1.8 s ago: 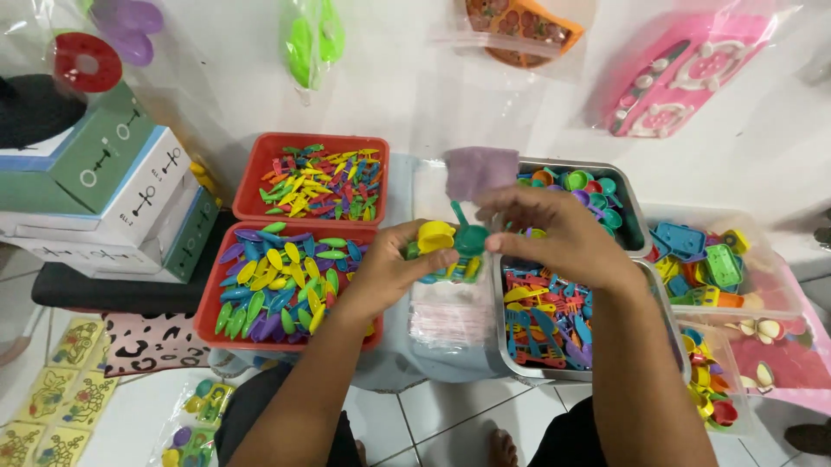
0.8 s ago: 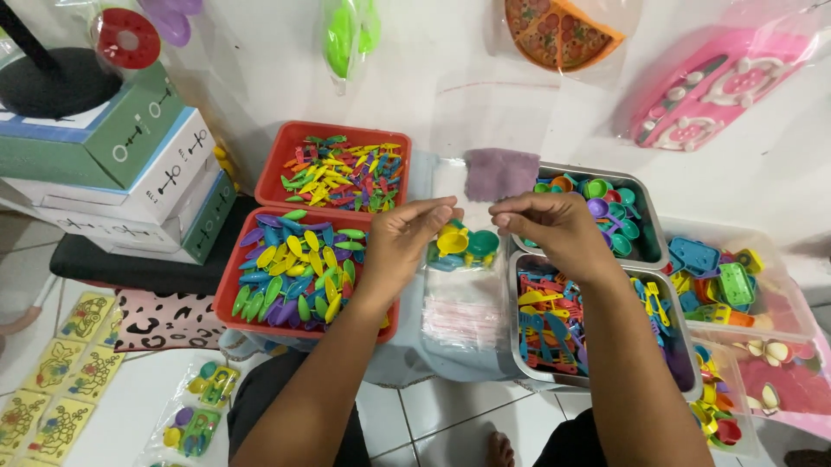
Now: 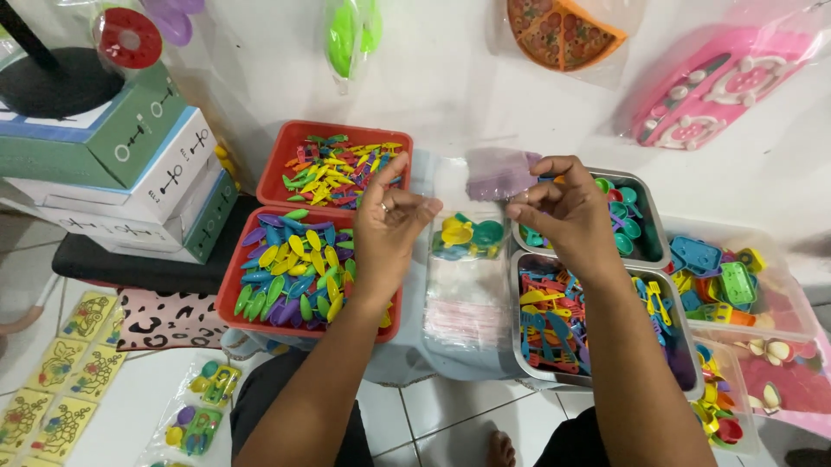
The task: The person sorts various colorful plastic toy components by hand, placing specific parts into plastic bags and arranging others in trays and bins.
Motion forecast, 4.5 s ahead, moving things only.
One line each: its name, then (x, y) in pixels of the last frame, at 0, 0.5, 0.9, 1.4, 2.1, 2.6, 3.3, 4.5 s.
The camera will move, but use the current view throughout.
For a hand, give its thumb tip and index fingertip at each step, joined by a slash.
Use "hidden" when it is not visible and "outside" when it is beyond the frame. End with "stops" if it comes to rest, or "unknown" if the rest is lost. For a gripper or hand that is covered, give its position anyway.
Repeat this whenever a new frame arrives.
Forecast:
clear plastic bag of toy kitchen parts: (469, 235) (467, 235) (479, 248) (489, 234) (472, 212) (441, 235) (445, 246) (359, 284)
left hand: (438, 204)/(405, 156) (444, 207)/(438, 198) (434, 208)/(438, 191) (489, 268)/(488, 237) (426, 223)/(457, 189) (391, 201)/(450, 194) (437, 207)/(460, 190) (360, 334)/(353, 305)
right hand: (511, 212)/(533, 172) (507, 215)/(513, 200) (509, 214)/(514, 208) (619, 165)/(547, 152) (488, 229)/(488, 209) (406, 271)/(428, 180) (437, 245)/(422, 191) (451, 290)/(438, 254)

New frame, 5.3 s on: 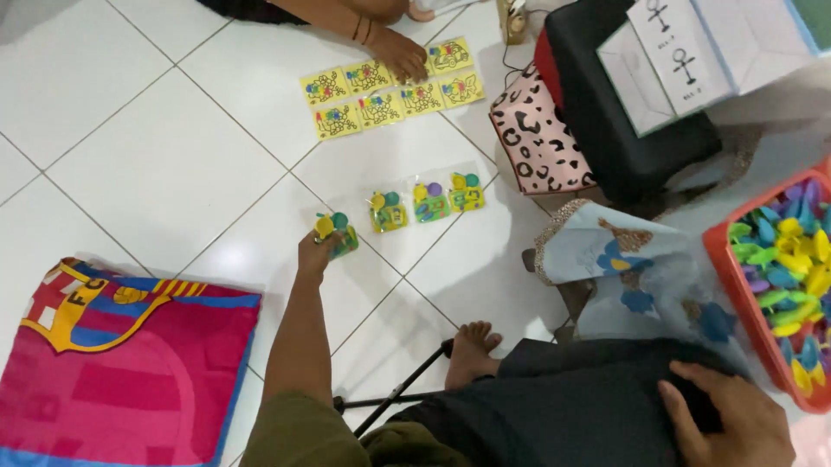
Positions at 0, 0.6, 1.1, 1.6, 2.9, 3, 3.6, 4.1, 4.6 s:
clear plastic bag of toy kitchen parts: (334, 232) (355, 231) (358, 241) hidden hidden hidden hidden hidden hidden
left hand: (340, 237)/(332, 234) (356, 234)/(337, 232) (356, 244)/(329, 240) (439, 262)/(438, 242) (644, 433)/(670, 419) (663, 437)/(685, 424) outside outside outside
right hand: (670, 399)/(683, 376) (727, 432)/(719, 399) (697, 406)/(711, 394) outside outside outside outside outside outside

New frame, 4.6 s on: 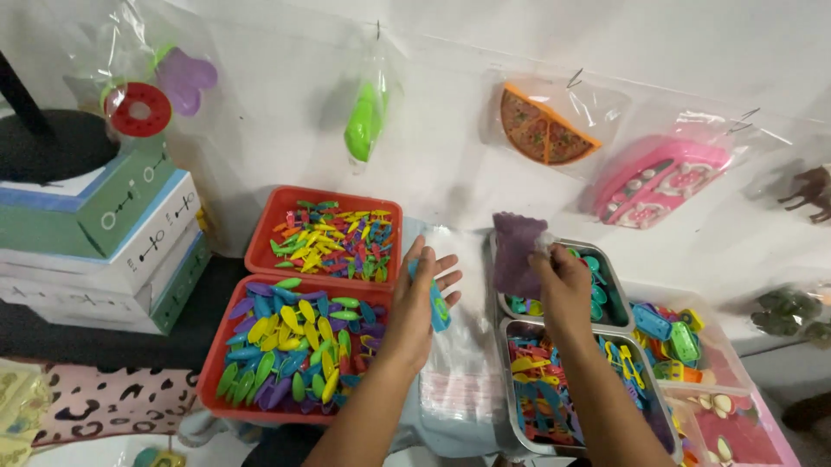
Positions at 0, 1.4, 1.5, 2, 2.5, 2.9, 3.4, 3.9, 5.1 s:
blue toy stove with green burners: (432, 298) hidden hidden hidden (451, 295) (466, 290) (467, 296) (433, 294) (442, 296)
purple cloth: (518, 253) (471, 309) (464, 309) (469, 305) (480, 309) (483, 309) (486, 302) (454, 333) (469, 313)
left hand: (423, 247)/(419, 239) (453, 275)/(484, 262) (449, 276)/(479, 260) (448, 278)/(469, 254) (426, 278)/(470, 245) (450, 279)/(497, 260) (452, 278)/(492, 263) (393, 261)/(457, 251) (414, 264)/(459, 260)
right hand: (531, 255)/(525, 264) (478, 348)/(473, 340) (475, 348)/(470, 336) (471, 350)/(470, 349) (484, 346)/(474, 307) (481, 353)/(472, 313) (484, 343)/(474, 302) (461, 373)/(446, 342) (459, 344)/(451, 322)

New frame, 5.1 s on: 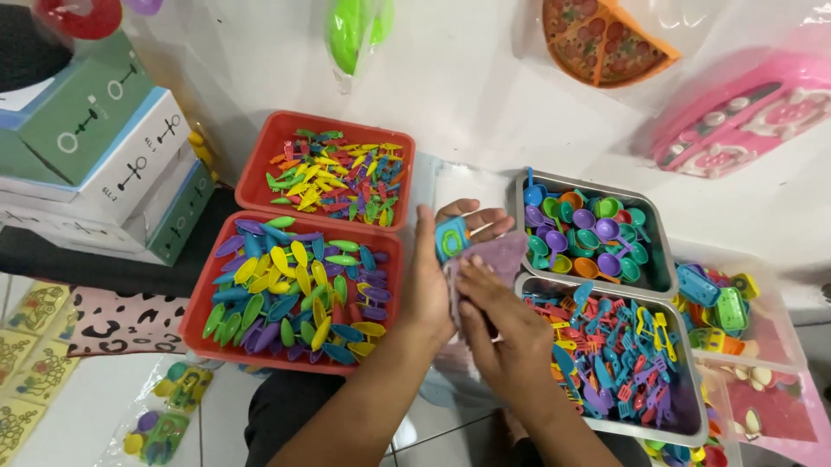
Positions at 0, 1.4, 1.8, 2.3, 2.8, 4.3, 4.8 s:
blue toy stove with green burners: (453, 249) (454, 258) (493, 279) (478, 266) (484, 284) (450, 255) (494, 285)
purple cloth: (487, 265) (489, 267) (508, 286) (490, 286) (499, 271) (460, 302) (495, 277)
left hand: (421, 210)/(476, 207) (414, 210)/(481, 200) (479, 235)/(535, 229) (459, 223)/(506, 202) (466, 221)/(519, 217) (430, 212)/(473, 207) (465, 221)/(541, 233)
right hand: (469, 306)/(461, 281) (481, 304)/(484, 291) (523, 279)/(527, 266) (494, 297)/(490, 279) (504, 288)/(499, 272) (466, 326)/(456, 309) (504, 295)/(506, 285)

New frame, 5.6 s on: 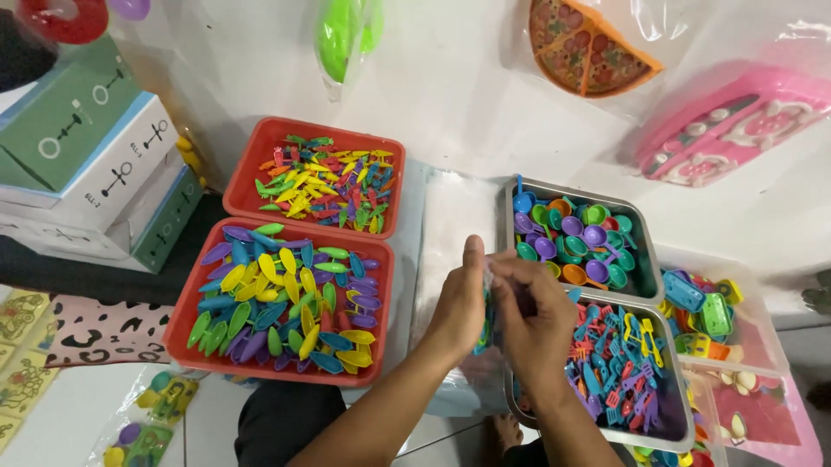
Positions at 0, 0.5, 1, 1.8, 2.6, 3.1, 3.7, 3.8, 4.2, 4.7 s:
blue toy stove with green burners: (486, 315) (478, 304) (475, 309) (461, 288) (443, 275) (440, 278) (512, 303) (516, 308) (493, 262) (512, 263)
purple cloth: (491, 274) (491, 273) (487, 283) (475, 291) (444, 332) (472, 301) (544, 273) (555, 268) (512, 273) (506, 282)
left hand: (466, 239)/(513, 262) (454, 245)/(512, 245) (457, 247)/(510, 244) (426, 228)/(490, 221) (398, 213)/(469, 215) (396, 224)/(436, 233) (509, 266)/(524, 299) (509, 268)/(524, 307) (482, 240)/(506, 220) (496, 245)/(531, 250)
right hand: (491, 286)/(490, 273) (495, 288)/(493, 272) (495, 294)/(492, 280) (478, 304)/(471, 289) (451, 337)/(444, 323) (443, 336)/(457, 281) (546, 266)/(552, 257) (551, 264)/(564, 256) (515, 280)/(513, 270) (509, 287)/(503, 280)

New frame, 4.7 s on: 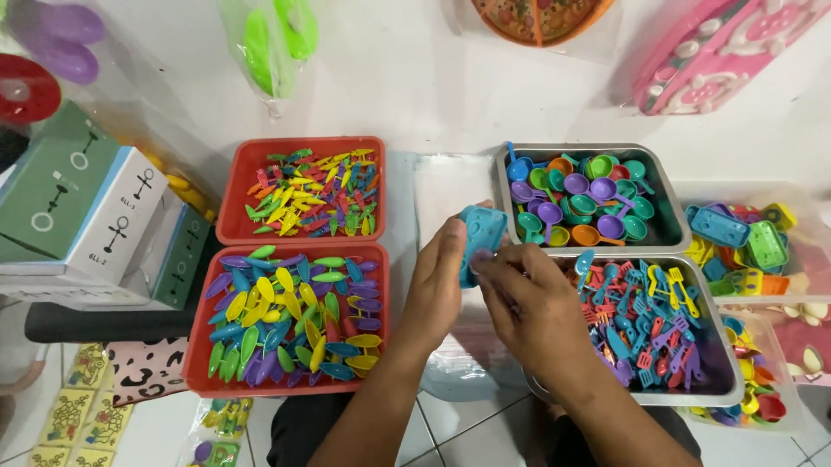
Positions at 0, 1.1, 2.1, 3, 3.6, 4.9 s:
blue toy stove with green burners: (480, 241) (484, 241) (457, 239) (486, 239) (495, 246) (500, 240)
purple cloth: (483, 261) (482, 257) (491, 281) (498, 271) (519, 260) (503, 249)
left hand: (457, 227)/(502, 222) (457, 233)/(487, 204) (428, 221)/(459, 193) (459, 231)/(497, 211) (468, 229)/(505, 207) (481, 231)/(508, 211)
right hand: (488, 265)/(479, 260) (486, 265)/(470, 260) (512, 250)/(506, 228) (487, 273)/(485, 250) (505, 266)/(509, 245) (509, 274)/(499, 243)

